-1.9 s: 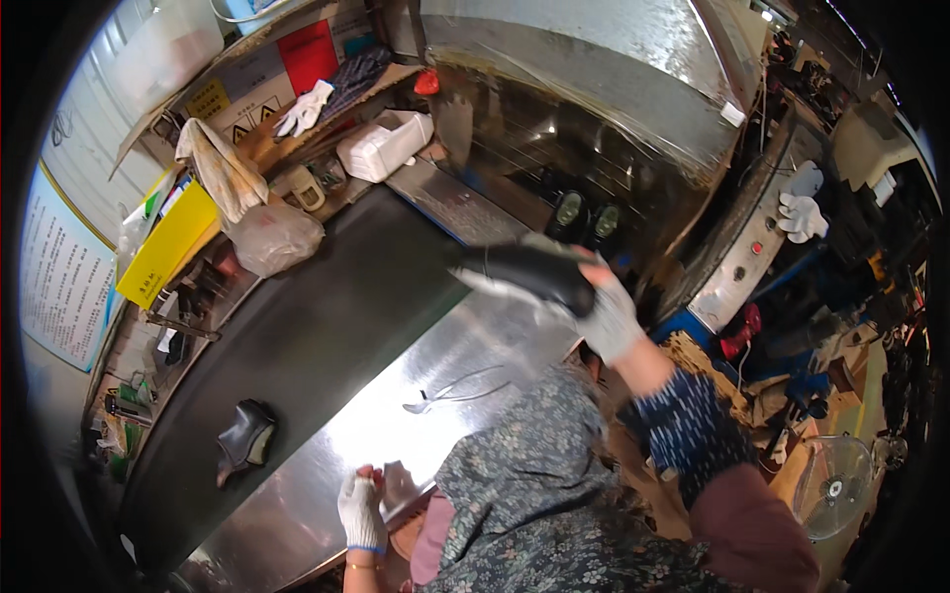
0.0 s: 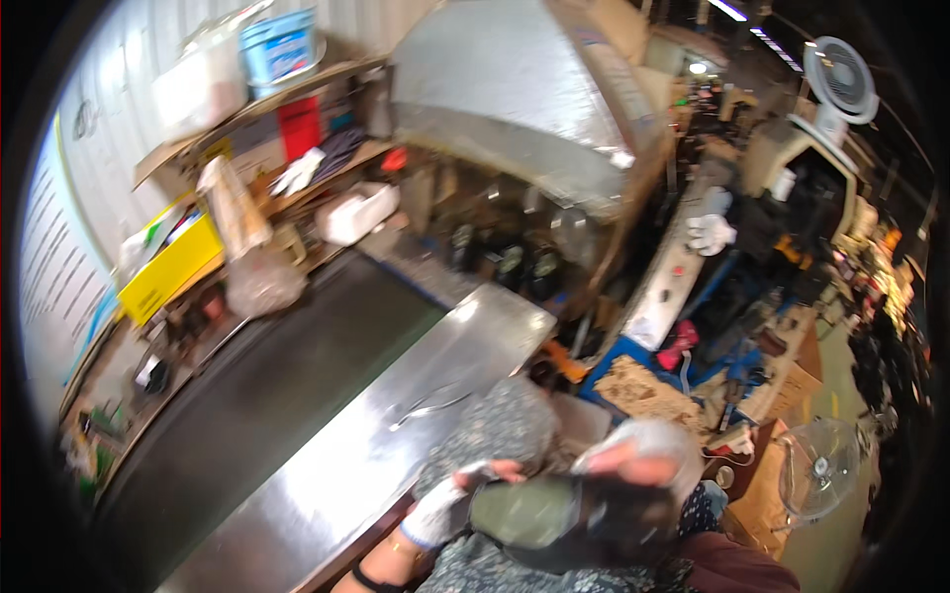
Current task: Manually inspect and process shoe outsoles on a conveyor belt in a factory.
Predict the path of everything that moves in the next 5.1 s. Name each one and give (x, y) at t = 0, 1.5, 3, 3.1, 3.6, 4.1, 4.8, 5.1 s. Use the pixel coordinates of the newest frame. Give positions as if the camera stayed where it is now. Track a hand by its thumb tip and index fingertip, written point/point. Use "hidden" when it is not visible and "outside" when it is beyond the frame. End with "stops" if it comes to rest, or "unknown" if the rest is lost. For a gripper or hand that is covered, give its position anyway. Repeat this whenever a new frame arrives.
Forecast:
black leather shoe on a last: (572, 522) (546, 459) (507, 456) (508, 457) (521, 456) (520, 454) (577, 494) (509, 266)
left hand: (461, 477)/(496, 465) (510, 424)/(509, 399) (457, 412)/(467, 411) (460, 377)/(490, 386) (503, 399)/(505, 386) (518, 419)/(490, 387) (443, 411)/(430, 397) (439, 425)/(428, 404)
right hand: (614, 482)/(579, 453) (556, 428)/(532, 439) (507, 468)/(527, 421) (525, 454)/(532, 418) (513, 387)/(498, 394) (527, 402)/(507, 386) (652, 478)/(622, 482) (530, 284)/(533, 267)

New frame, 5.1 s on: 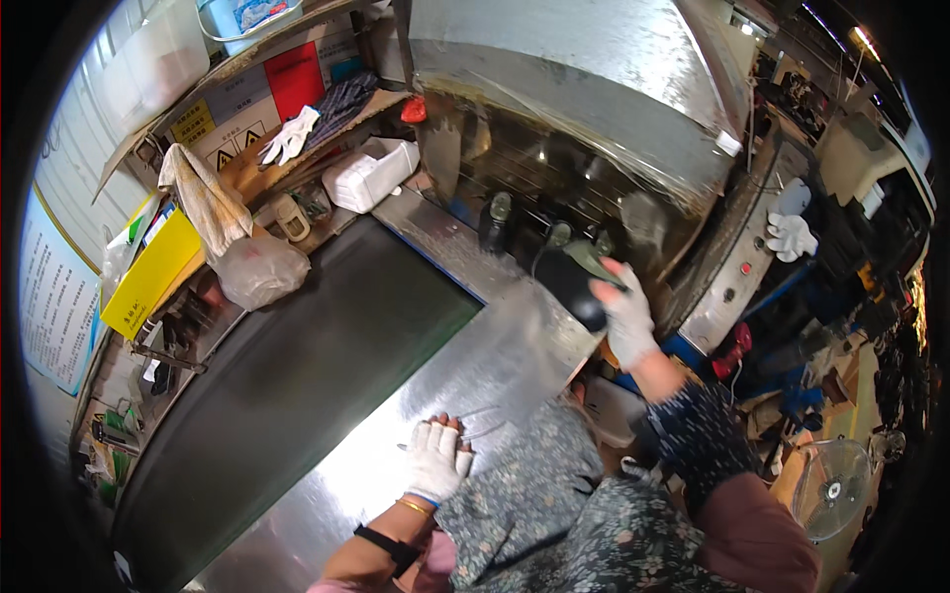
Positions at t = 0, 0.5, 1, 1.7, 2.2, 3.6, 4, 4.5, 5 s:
black leather shoe on a last: (576, 282) (487, 213) (484, 217) hidden hidden hidden hidden hidden hidden
left hand: (467, 447)/(454, 423) (461, 457)/(449, 434) (462, 455)/(451, 433) (446, 526)/(440, 506) outside outside/(414, 578) outside/(404, 569) (431, 558)/(430, 549) (437, 558)/(431, 548)
right hand: (595, 292)/(598, 265) (492, 259)/(502, 227) (527, 293)/(533, 295) (535, 477)/(533, 471) (474, 589)/(451, 577) outside outside/(470, 589) (475, 580)/(478, 574) (469, 571)/(475, 569)

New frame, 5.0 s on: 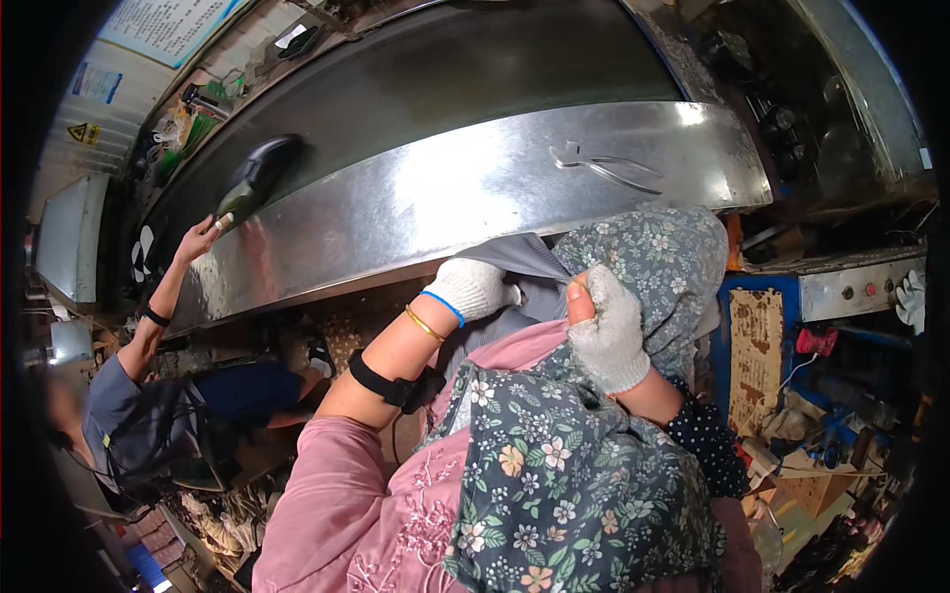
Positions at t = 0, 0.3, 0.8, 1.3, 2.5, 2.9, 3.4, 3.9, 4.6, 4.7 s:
left hand: (513, 281)/(511, 271) (524, 266)/(534, 258) (517, 293)/(522, 280) (523, 285)/(546, 283) (502, 328)/(509, 315) (450, 279)/(452, 271) outside (521, 340)/(545, 306) (445, 240)/(455, 228) (417, 185)/(426, 178)
right hand: (571, 288)/(574, 293) (567, 292)/(571, 296) (561, 295)/(564, 297) (560, 297)/(565, 298) (552, 301)/(560, 302) (549, 307)/(554, 306) (552, 307)/(557, 305) (556, 304)/(561, 300) (523, 310)/(505, 289) (509, 300)/(492, 277)

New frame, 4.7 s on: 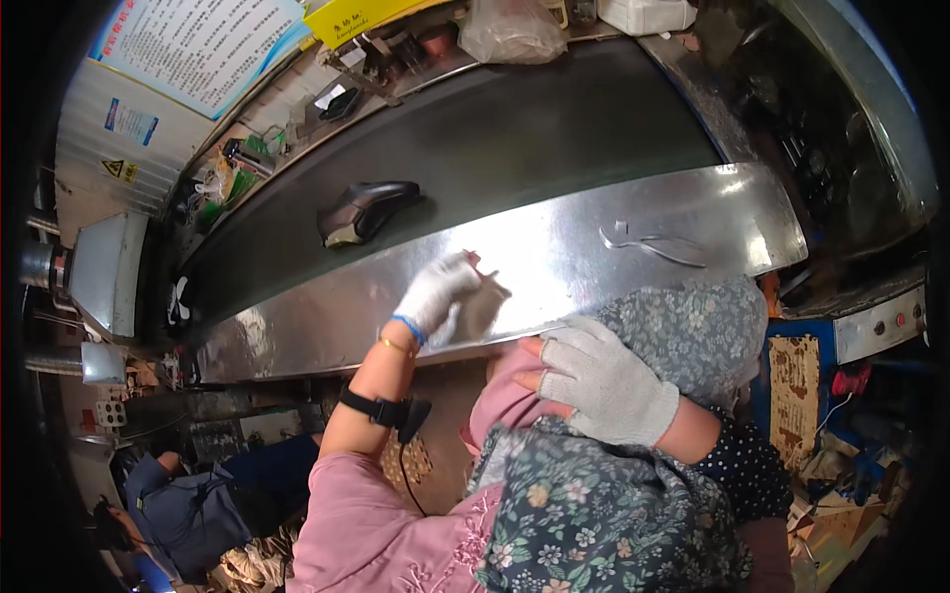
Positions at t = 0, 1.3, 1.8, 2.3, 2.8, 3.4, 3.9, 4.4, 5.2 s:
black leather shoe on a last: (367, 211) (715, 340) (674, 371) (674, 377) (691, 358) (684, 357) (690, 362) (702, 377) (697, 376)
left hand: (463, 273)/(470, 264) (645, 377)/(676, 293) (724, 286)/(734, 277) (731, 324)/(742, 299) (726, 266)/(747, 265) (676, 369)/(663, 336) (751, 260)/(751, 287) (762, 310)/(760, 297) (748, 314)/(749, 286)
right hand: (564, 399)/(548, 379) (801, 293)/(807, 267) (739, 344)/(748, 304) (729, 359)/(711, 365) (716, 396)/(731, 359) (712, 378)/(745, 353) (718, 388)/(750, 350) (772, 311)/(752, 308) (762, 324)/(766, 294)

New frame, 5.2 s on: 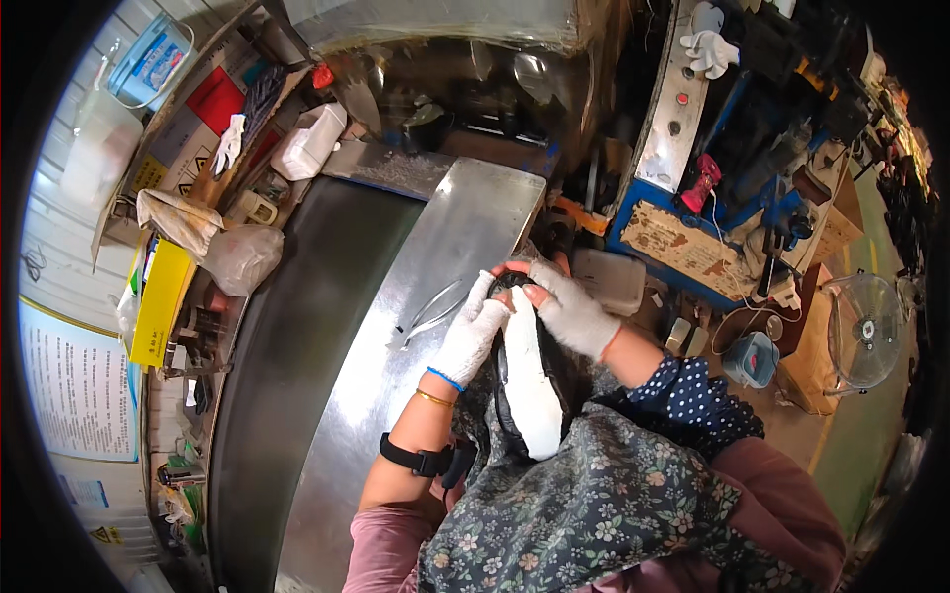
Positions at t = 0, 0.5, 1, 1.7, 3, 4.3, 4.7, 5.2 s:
black leather shoe on a last: (527, 371) (633, 351) (544, 234) (450, 131) stops
left hand: (505, 300)/(502, 274) (538, 544)/(651, 443) (355, 527)/(494, 484) (345, 582)/(441, 573) (340, 340)/(358, 327) (467, 491)/(449, 469) (414, 467)/(410, 456) (484, 518)/(484, 506)
right hand: (528, 291)/(509, 268) (663, 318)/(631, 314) (622, 197)/(600, 185) (481, 353)/(474, 348) (465, 425)/(460, 413) (504, 479)/(516, 458) (476, 480)/(481, 460) (487, 468)/(488, 456)

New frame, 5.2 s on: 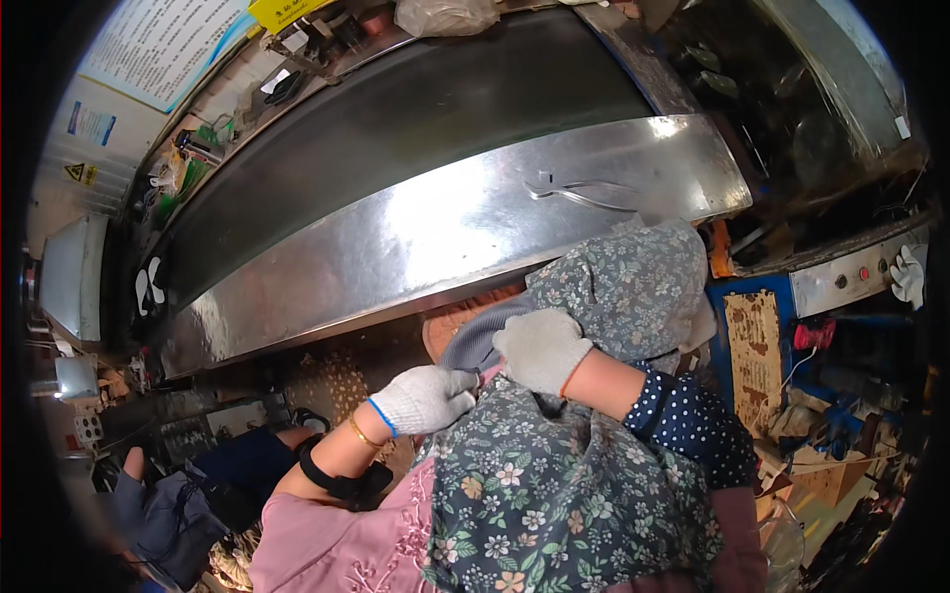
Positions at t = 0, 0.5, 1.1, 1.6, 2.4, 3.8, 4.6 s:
left hand: (467, 401)/(473, 388) (487, 345)/(498, 311) (490, 328)/(497, 323) (491, 337)/(492, 321) (510, 320)/(512, 297) outside unknown
right hand: (513, 360)/(521, 350) (520, 343)/(528, 341) (527, 344)/(534, 341) (528, 344)/(534, 341) (526, 341)/(531, 339) (529, 337)/(523, 328) (528, 344)/(532, 339)

